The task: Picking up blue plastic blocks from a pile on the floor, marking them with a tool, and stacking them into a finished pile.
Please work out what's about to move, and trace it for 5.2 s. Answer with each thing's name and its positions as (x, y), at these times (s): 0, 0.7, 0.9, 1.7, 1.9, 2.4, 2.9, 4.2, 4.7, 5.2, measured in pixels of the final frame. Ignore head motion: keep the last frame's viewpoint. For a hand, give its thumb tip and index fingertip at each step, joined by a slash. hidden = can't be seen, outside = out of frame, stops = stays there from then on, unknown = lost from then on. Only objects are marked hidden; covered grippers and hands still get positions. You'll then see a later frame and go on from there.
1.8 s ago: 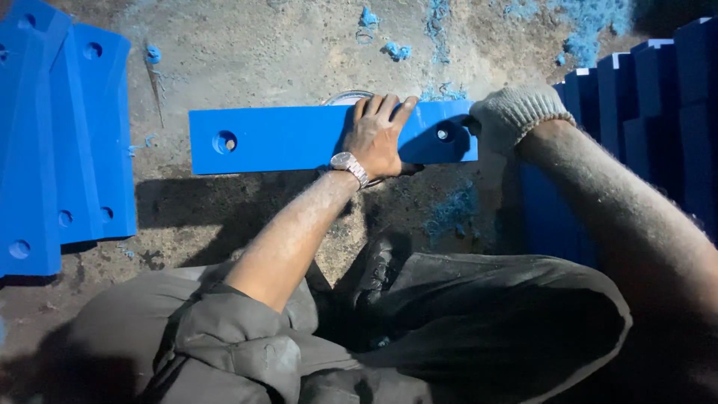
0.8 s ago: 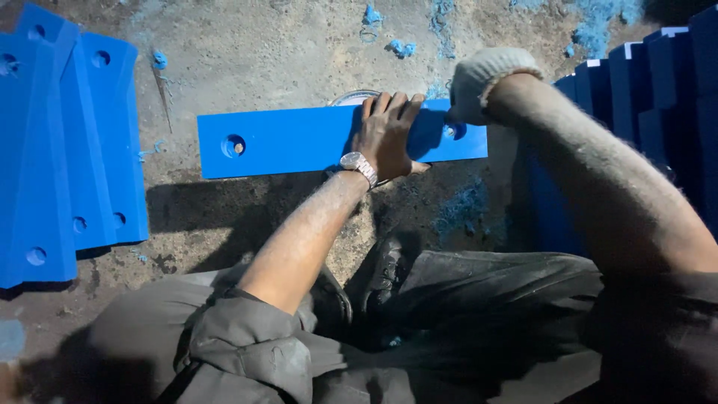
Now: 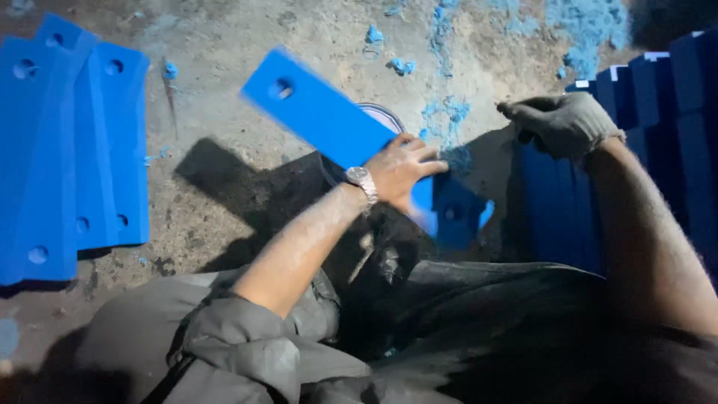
small dark-handled deburring tool: (507, 109) (497, 110) (486, 124) (473, 121) (476, 124) (466, 153) (446, 127) (514, 116) outside outside
blue plastic block with two holes: (365, 147) (343, 140) (342, 137) (342, 139) (342, 138) (341, 142) (344, 143) (381, 134) (696, 166) outside
left hand: (429, 210)/(441, 159) (386, 168)/(404, 103) (407, 171)/(414, 100) (395, 169)/(411, 102) (400, 172)/(412, 101) (410, 172)/(412, 100) (395, 153)/(410, 104) (388, 172)/(406, 96) (631, 214)/outside outside
right hand: (510, 109)/(513, 106) (501, 122)/(499, 104) (495, 131)/(482, 116) (490, 126)/(485, 116) (486, 128)/(482, 120) (489, 202)/(490, 180) (451, 130)/(467, 121) (496, 131)/(505, 108) outside outside

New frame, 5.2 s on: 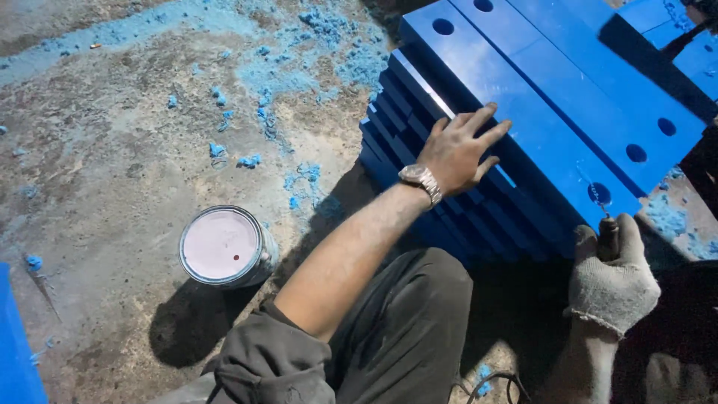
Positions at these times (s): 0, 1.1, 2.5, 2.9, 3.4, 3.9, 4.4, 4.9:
small dark-handled deburring tool: (608, 233) (159, 266) (234, 209) (279, 178) (312, 187) (301, 192) (303, 203) (319, 209)
blue plastic block with two holes: outside outside (71, 333) (157, 279) (230, 263) stops
left hand: (496, 161)/(510, 121) (82, 335)/(64, 321) (105, 353)/(22, 312) (183, 309)/(139, 251) (252, 287)/(231, 230) (284, 266)/(250, 216) (280, 253)/(261, 209) (287, 262)/(262, 210)
right hand: (583, 232)/(619, 222) (171, 285)/(159, 277) (223, 223)/(233, 223) (269, 193)/(276, 192) (308, 201)/(323, 191) (299, 203)/(310, 189) (303, 207)/(306, 199) (324, 213)/(327, 206)

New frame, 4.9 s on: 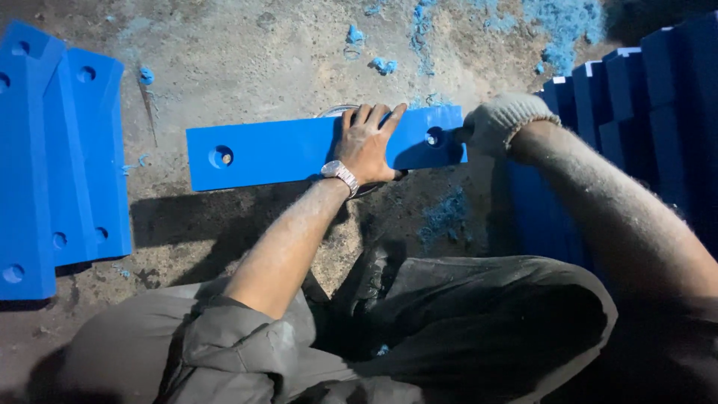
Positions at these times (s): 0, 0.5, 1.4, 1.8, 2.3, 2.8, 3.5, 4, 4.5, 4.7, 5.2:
small dark-handled deburring tool: (460, 134) (471, 133) (491, 131) (482, 121) (468, 127) (457, 121) (463, 142) (458, 114) (612, 148) outside outside
blue plastic block with two holes: (326, 147) (326, 153) (350, 154) (354, 168) (339, 161) (337, 159) (337, 157) (342, 158) (359, 155) (365, 164) outside
left hand: (396, 176)/(403, 103) (402, 178)/(403, 106) (416, 211)/(425, 167) (389, 164)/(370, 92) (388, 179)/(387, 107) (374, 172)/(387, 107) (389, 178)/(390, 106) (394, 181)/(393, 107) (350, 194)/(379, 116) (348, 194)/(368, 128) outside
right hand: (468, 141)/(468, 134) (428, 152)/(432, 143) (486, 131)/(489, 129) (485, 131)/(485, 121) (468, 134)/(468, 116) (467, 127)/(463, 115) (478, 158)/(477, 149) (467, 109)/(478, 120) (620, 172)/(623, 148) outside outside

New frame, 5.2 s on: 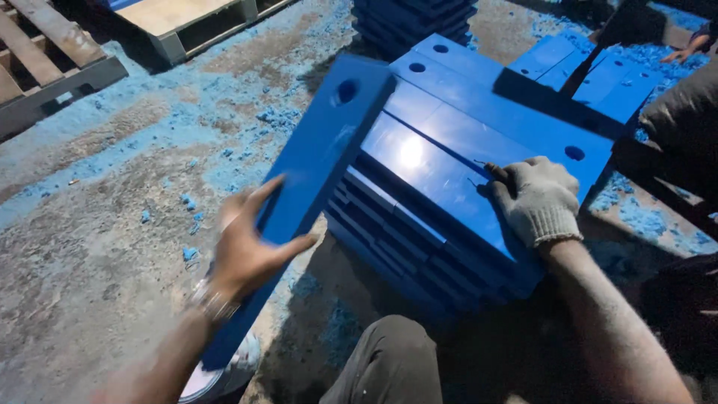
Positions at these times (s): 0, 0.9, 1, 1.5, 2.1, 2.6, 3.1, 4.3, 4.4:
small dark-handled deburring tool: (496, 172) (490, 164) (491, 163) (492, 164) (255, 296) (161, 382) (221, 368) (324, 265) (327, 270)
blue plastic block with two holes: (286, 208) (394, 109) (396, 89) (405, 93) stops
blue plastic block with two holes: outside outside outside outside outside outside outside (240, 336) (241, 341)
left hand: (312, 244)/(279, 176) (356, 188)/(332, 137) (371, 163)/(342, 122) (328, 201)/(299, 163) outside outside outside (233, 380)/(206, 327) (238, 393)/(212, 329)
right hand: (493, 183)/(504, 174) (483, 178)/(500, 170) (486, 177)/(500, 169) (487, 176)/(500, 172) (274, 286)/(269, 280) (164, 390)/(178, 383) (226, 382)/(231, 376) (359, 259)/(373, 253) (340, 275)/(360, 267)

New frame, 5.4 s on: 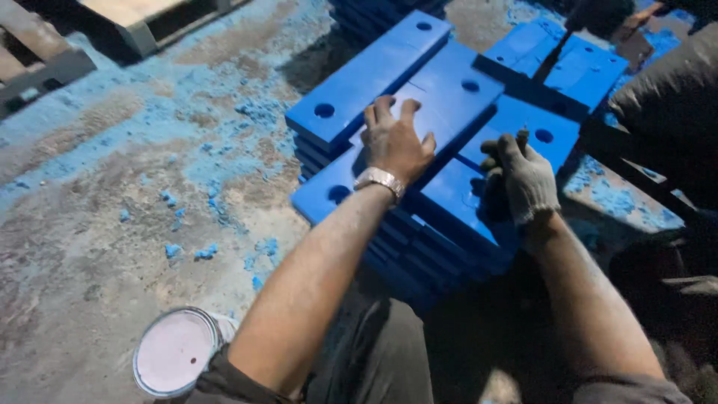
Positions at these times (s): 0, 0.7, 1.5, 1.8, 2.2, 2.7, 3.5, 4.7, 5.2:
small dark-handled deburring tool: (522, 140) (460, 110) (446, 114) (440, 128) (421, 137) (416, 146) (172, 338) (157, 403) (159, 376)
blue plastic block with two holes: (372, 70) (372, 70) (375, 70) (377, 73) (375, 72) (368, 107) stops
blue plastic block with two holes: (404, 140) (413, 112) (416, 96) (417, 98) (412, 98) (408, 103) hidden hidden hidden
left hand: (432, 136)/(417, 105) (369, 204)/(376, 161) (338, 125)/(289, 101) (334, 133)/(300, 102) (333, 130)/(300, 97) (254, 295)/(255, 256) outside outside outside
right hand: (506, 135)/(487, 147) (446, 121)/(463, 115) (432, 126)/(443, 114) (424, 144)/(439, 119) (398, 162)/(426, 150) (395, 168)/(415, 157) (172, 359)/(178, 337) outside/(172, 403) (148, 390)/(163, 379)

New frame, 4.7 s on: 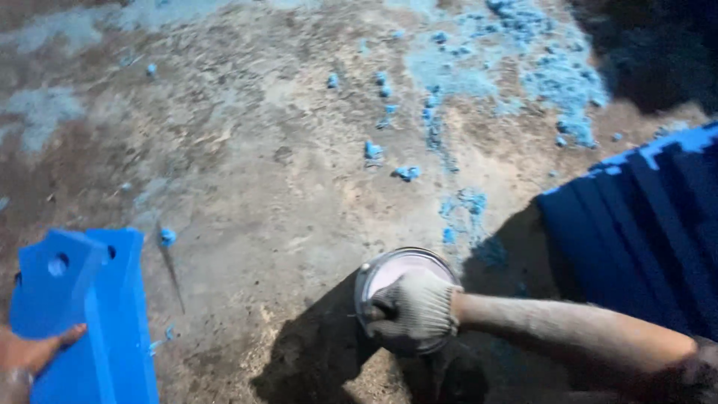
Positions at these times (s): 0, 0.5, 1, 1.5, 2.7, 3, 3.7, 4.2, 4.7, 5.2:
small dark-handled deburring tool: (376, 311) (381, 281) (500, 264) (497, 257) (469, 222) (476, 256) outside outside outside outside
blue plastic block with two holes: (50, 342) (230, 373) (388, 371) (381, 350) (340, 308) (348, 337) outside outside outside outside
left hand: (78, 325)/(26, 319) (255, 360)/(231, 293) (414, 350)/(435, 275) (457, 323)/(471, 288) (218, 350)/(195, 311) (228, 345)/(197, 305) outside/(692, 336) outside outside outside/(604, 351)
right hand: (376, 330)/(388, 319) (374, 293)/(377, 284) (487, 282)/(488, 263) (488, 278)/(487, 259) (485, 251)/(484, 248) (468, 279)/(478, 275) outside outside outside outside

